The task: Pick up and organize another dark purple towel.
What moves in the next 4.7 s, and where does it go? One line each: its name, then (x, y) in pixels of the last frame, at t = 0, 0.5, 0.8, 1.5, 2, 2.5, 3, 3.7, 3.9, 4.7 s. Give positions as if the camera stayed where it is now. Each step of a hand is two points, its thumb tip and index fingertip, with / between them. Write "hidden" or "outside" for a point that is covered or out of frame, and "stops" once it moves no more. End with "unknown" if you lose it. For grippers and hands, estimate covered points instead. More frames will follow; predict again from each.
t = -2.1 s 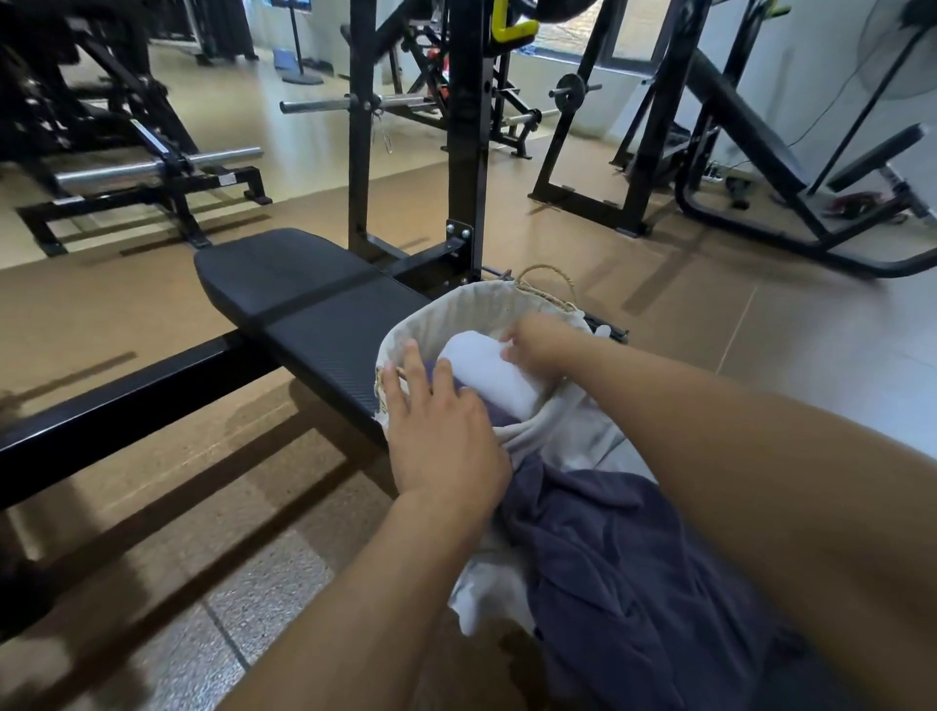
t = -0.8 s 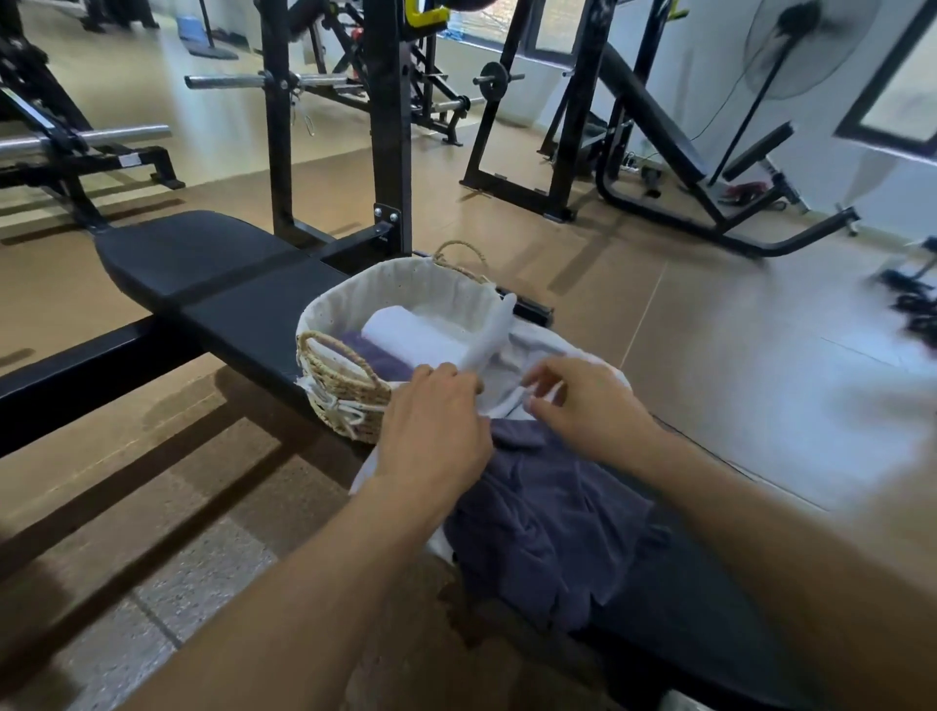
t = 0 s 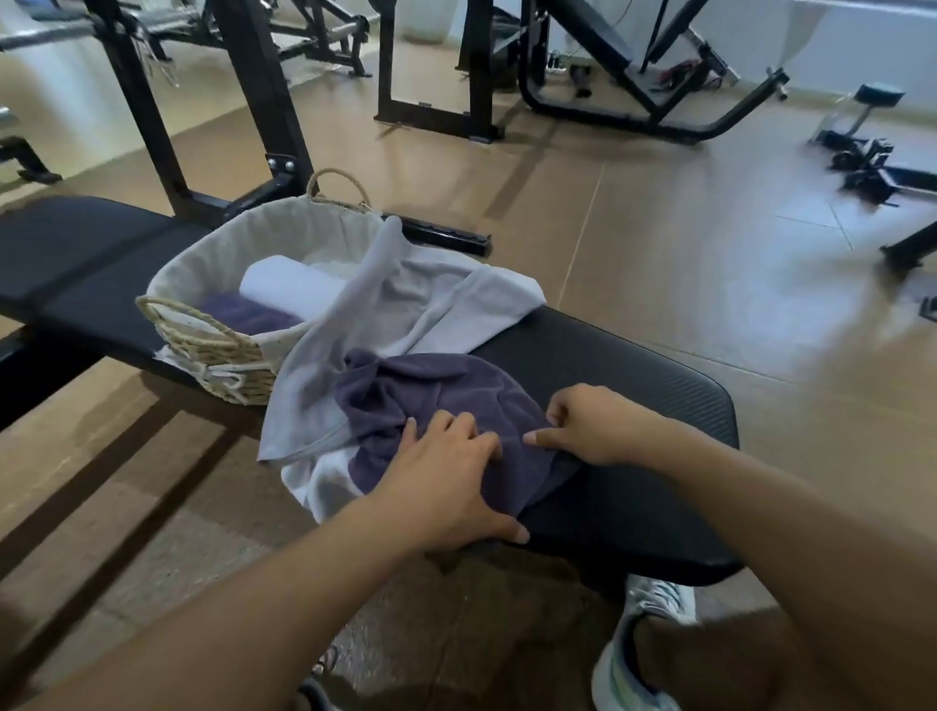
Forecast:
dark purple towel: (468, 418) (459, 414) (491, 430) (519, 365) (521, 370) (506, 371) (516, 373) (495, 397) (486, 407) (518, 465)
left hand: (527, 531)/(499, 451) (530, 415)/(514, 401) (489, 356)/(499, 383) (364, 316)/(362, 314) (399, 312)/(405, 345) (365, 292)/(397, 326) (411, 326)/(390, 334) (408, 324)/(416, 327) (421, 340)/(429, 346) (504, 385)/(501, 390)
right hand: (521, 438)/(554, 438) (525, 407)/(497, 378) (545, 354)/(534, 350) (655, 301)/(661, 312) (660, 335)/(658, 306) (608, 359)/(605, 350) (605, 424)/(645, 385) (454, 558)/(454, 539) (462, 508)/(450, 494) (508, 382)/(513, 354)

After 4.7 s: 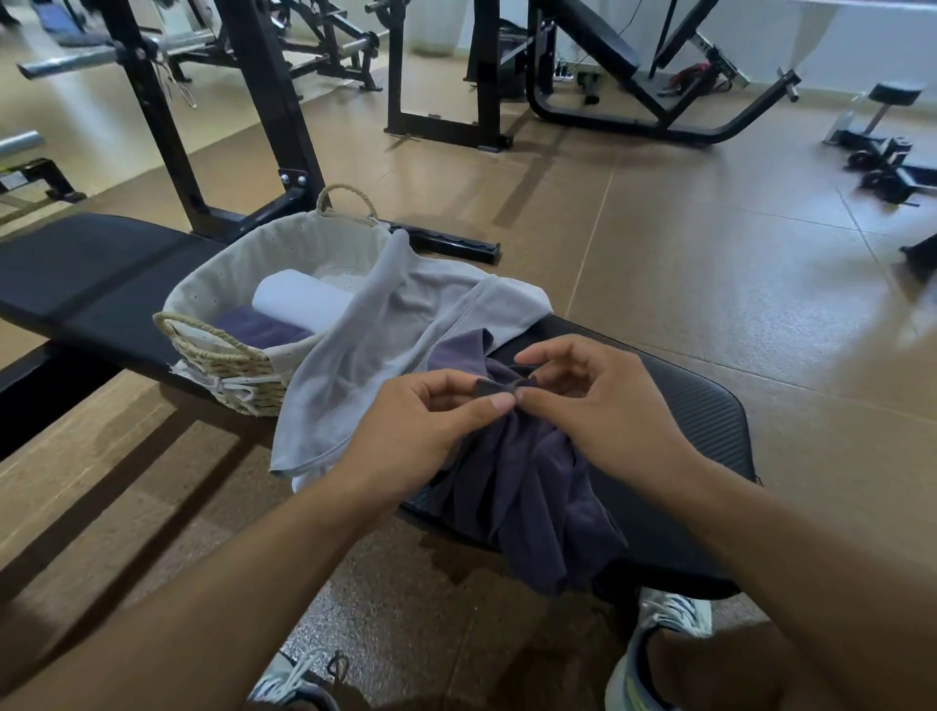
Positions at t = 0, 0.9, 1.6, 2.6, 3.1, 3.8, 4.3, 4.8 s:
dark purple towel: (524, 476) (522, 461) (531, 481) (530, 487) (544, 454) (551, 409) (581, 425) (580, 443)
left hand: (508, 397)/(505, 402) (477, 377)/(490, 385) (488, 395)/(517, 393) (495, 418)/(519, 403) (501, 465)/(504, 450) (380, 414)/(409, 402) (445, 472)/(436, 463) (444, 452)/(462, 453)
right hand: (512, 394)/(517, 366) (519, 370)/(502, 373) (506, 397)/(504, 384) (502, 407)/(511, 396) (566, 321)/(574, 326) (667, 268)/(667, 277) (682, 283)/(681, 289) (680, 318)/(667, 312)

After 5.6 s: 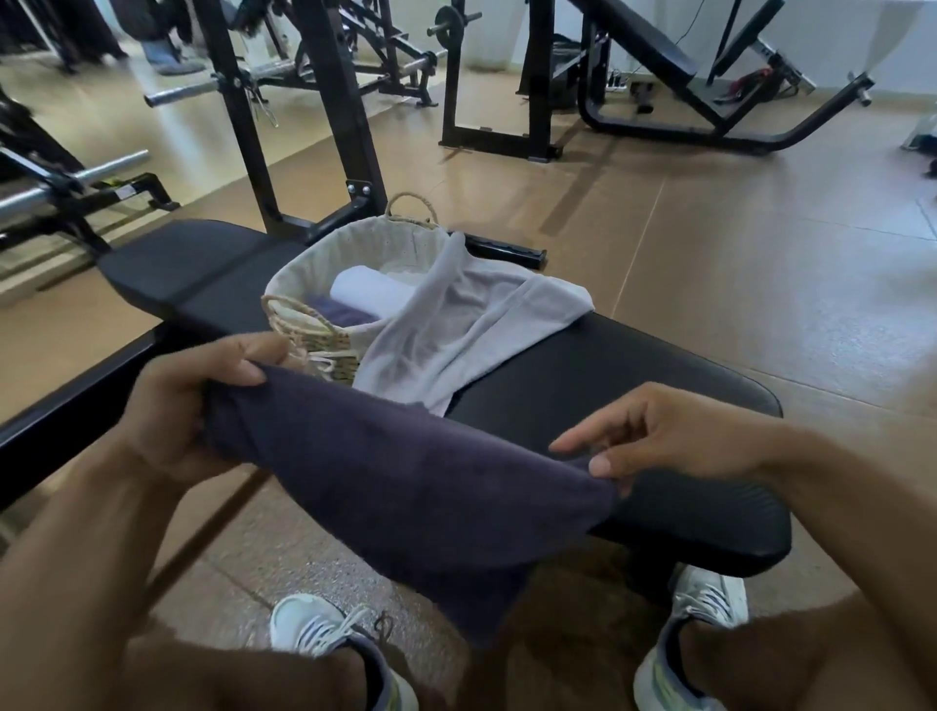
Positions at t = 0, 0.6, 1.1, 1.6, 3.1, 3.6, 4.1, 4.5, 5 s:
dark purple towel: (425, 491) (522, 456) (534, 452) (562, 450) (565, 419) (549, 415) (546, 416) (575, 413) (600, 430)
left hand: (283, 364)/(258, 360) (397, 407)/(367, 406) (422, 339)/(415, 324) (451, 322)/(446, 328) (550, 411)/(537, 365) (604, 464)/(576, 396) (654, 529)/(688, 479) (664, 466)/(674, 468) (545, 388)/(561, 402)
right hand: (593, 464)/(553, 447) (629, 389)/(622, 397) (661, 334)/(659, 346) (689, 326)/(691, 329) (650, 392)/(670, 363) (596, 372)/(604, 347) (641, 354)/(651, 368) (709, 357)/(715, 358) (706, 343)/(719, 339)

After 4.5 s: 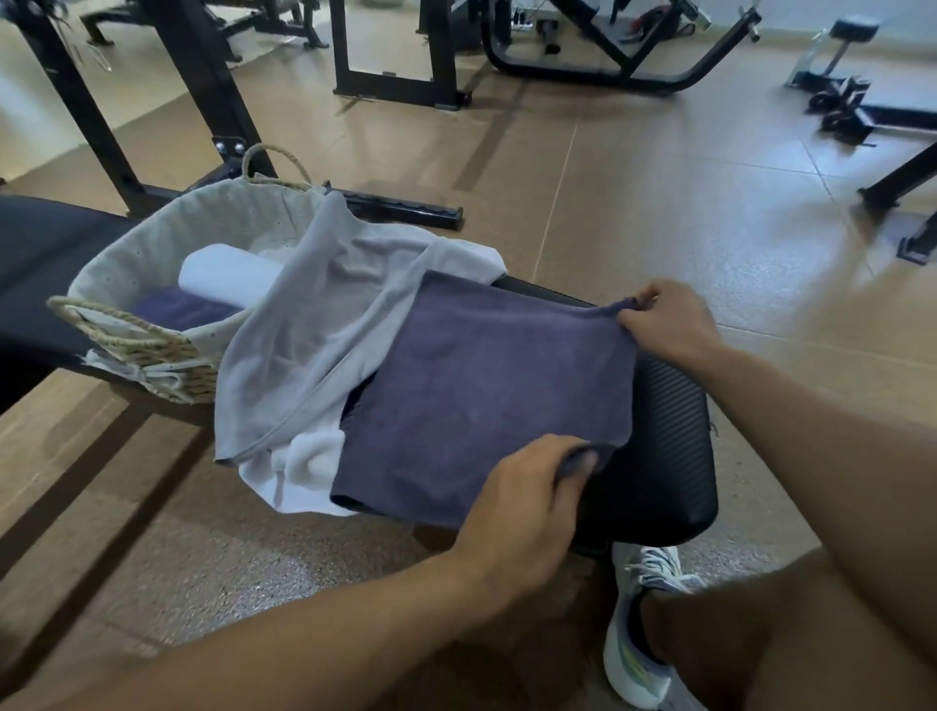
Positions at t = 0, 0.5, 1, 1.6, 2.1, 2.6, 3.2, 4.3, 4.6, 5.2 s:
dark purple towel: (490, 396) (517, 416) (511, 449) (502, 437) (498, 446) (494, 431) (461, 418) (471, 414) (469, 408) (449, 341)
left hand: (584, 453)/(596, 450) (447, 379)/(468, 392) (455, 397)/(487, 407) (455, 409)/(483, 399) (478, 380)/(490, 400) (449, 410)/(439, 439) (340, 366)/(345, 386) (356, 356)/(364, 373) (353, 354)/(367, 375) (149, 215)/(197, 230)
right hand: (626, 316)/(632, 316) (620, 304)/(634, 296) (465, 416)/(457, 389) (473, 384)/(473, 384) (470, 391)/(473, 387) (541, 427)/(533, 398) (586, 337)/(590, 314) (623, 311)/(626, 314) (625, 301)/(619, 295) (690, 189)/(686, 196)

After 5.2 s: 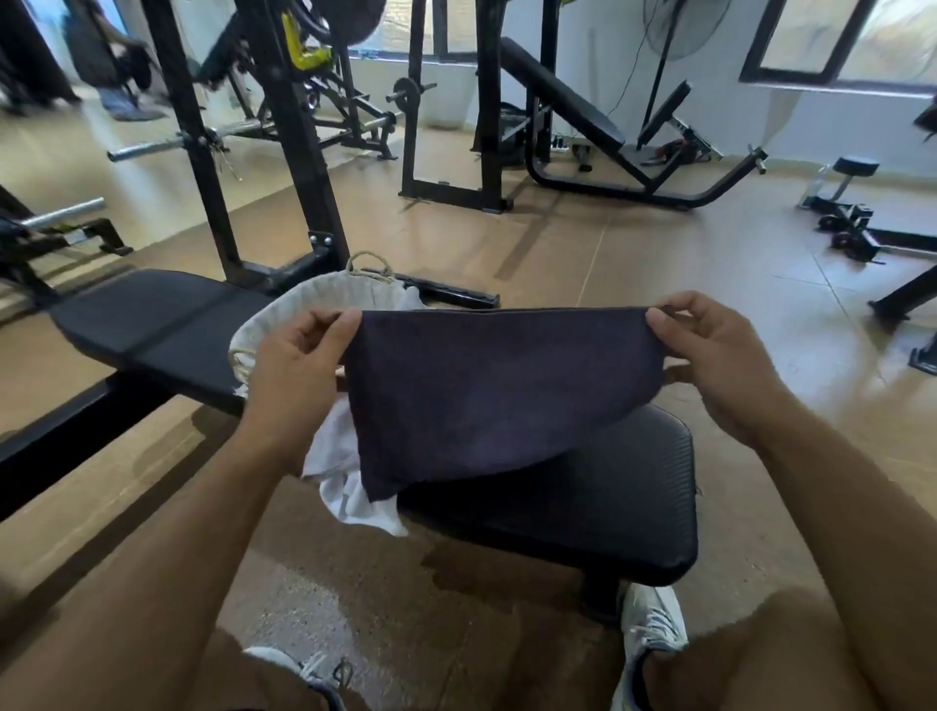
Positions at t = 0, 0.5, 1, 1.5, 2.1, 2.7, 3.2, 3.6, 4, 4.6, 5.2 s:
dark purple towel: (498, 393) (528, 503) (549, 450) (546, 438) (552, 444) (547, 444) (541, 451) (542, 455) (543, 457) (531, 449) (532, 452)
left hand: (346, 310)/(365, 319) (408, 330)/(406, 340) (452, 341)/(455, 347) (456, 372)/(450, 389) (472, 427)/(458, 434) (454, 398)/(454, 399) (454, 449)/(437, 450) (456, 471)/(438, 464) (448, 443)/(423, 434) (458, 428)/(446, 424) (510, 447)/(484, 400)
right hand: (651, 313)/(648, 318) (675, 326)/(667, 337) (645, 344)/(646, 349) (637, 389)/(653, 388) (636, 423)/(648, 413) (637, 427)/(646, 433) (640, 459)/(656, 467) (641, 466)/(656, 473) (638, 451)/(664, 444) (538, 448)/(545, 405) (554, 447)/(552, 410)

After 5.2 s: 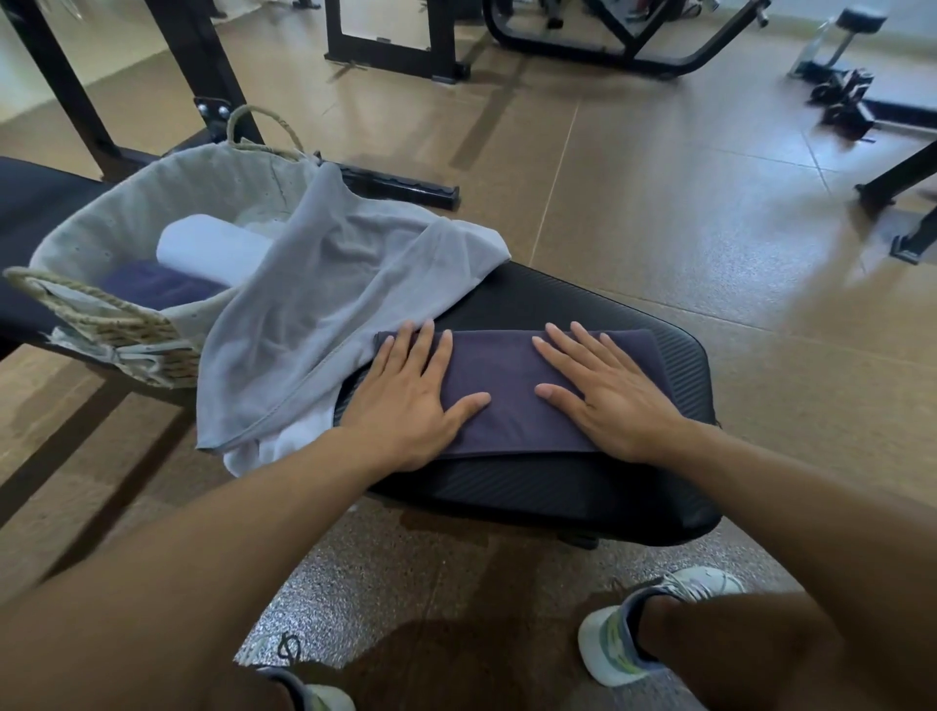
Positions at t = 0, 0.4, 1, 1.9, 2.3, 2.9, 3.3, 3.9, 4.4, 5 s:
dark purple towel: (512, 391) (527, 391) (563, 404) (565, 404) (563, 401) (576, 391) (566, 399) (577, 397) (518, 411) (485, 404)
left hand: (483, 389)/(446, 325) (499, 407)/(452, 329) (531, 424)/(476, 340) (532, 417)/(470, 329) (547, 436)/(517, 350) (566, 429)/(548, 359) (582, 435)/(565, 364) (596, 423)/(580, 352) (463, 323)/(475, 323) (406, 352)/(416, 360)
right hand: (541, 384)/(536, 334) (621, 350)/(625, 327) (655, 314)/(672, 322) (638, 347)/(627, 348) (607, 315)/(599, 315) (636, 280)/(640, 304) (643, 364)/(665, 373) (677, 313)/(678, 353) (551, 325)/(548, 312) (435, 396)/(427, 384)

